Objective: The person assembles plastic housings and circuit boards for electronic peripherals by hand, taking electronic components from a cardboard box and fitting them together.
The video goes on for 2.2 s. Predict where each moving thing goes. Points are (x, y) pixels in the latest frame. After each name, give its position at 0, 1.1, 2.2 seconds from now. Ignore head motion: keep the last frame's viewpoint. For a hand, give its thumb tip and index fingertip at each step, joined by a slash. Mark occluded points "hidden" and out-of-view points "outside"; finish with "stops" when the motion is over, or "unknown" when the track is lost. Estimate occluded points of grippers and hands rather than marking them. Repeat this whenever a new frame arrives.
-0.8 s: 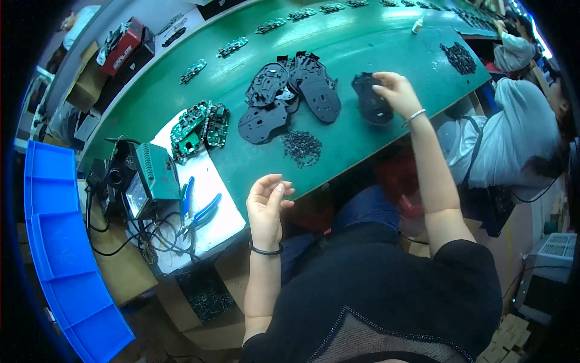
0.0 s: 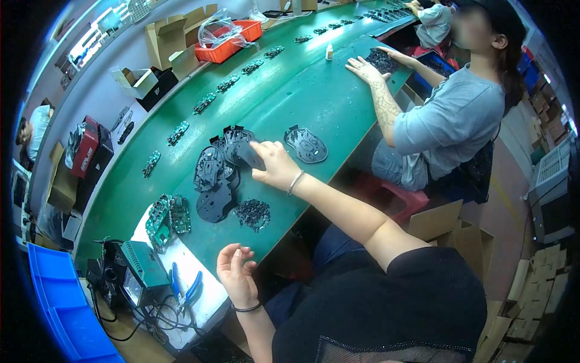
black plastic mouse base: (246, 152) (221, 261) (217, 265)
left hand: (236, 250)/(235, 246) (226, 270)/(214, 258) (221, 271)/(211, 259)
right hand: (254, 171)/(253, 143) (240, 209)/(241, 206) (234, 219)/(236, 215)

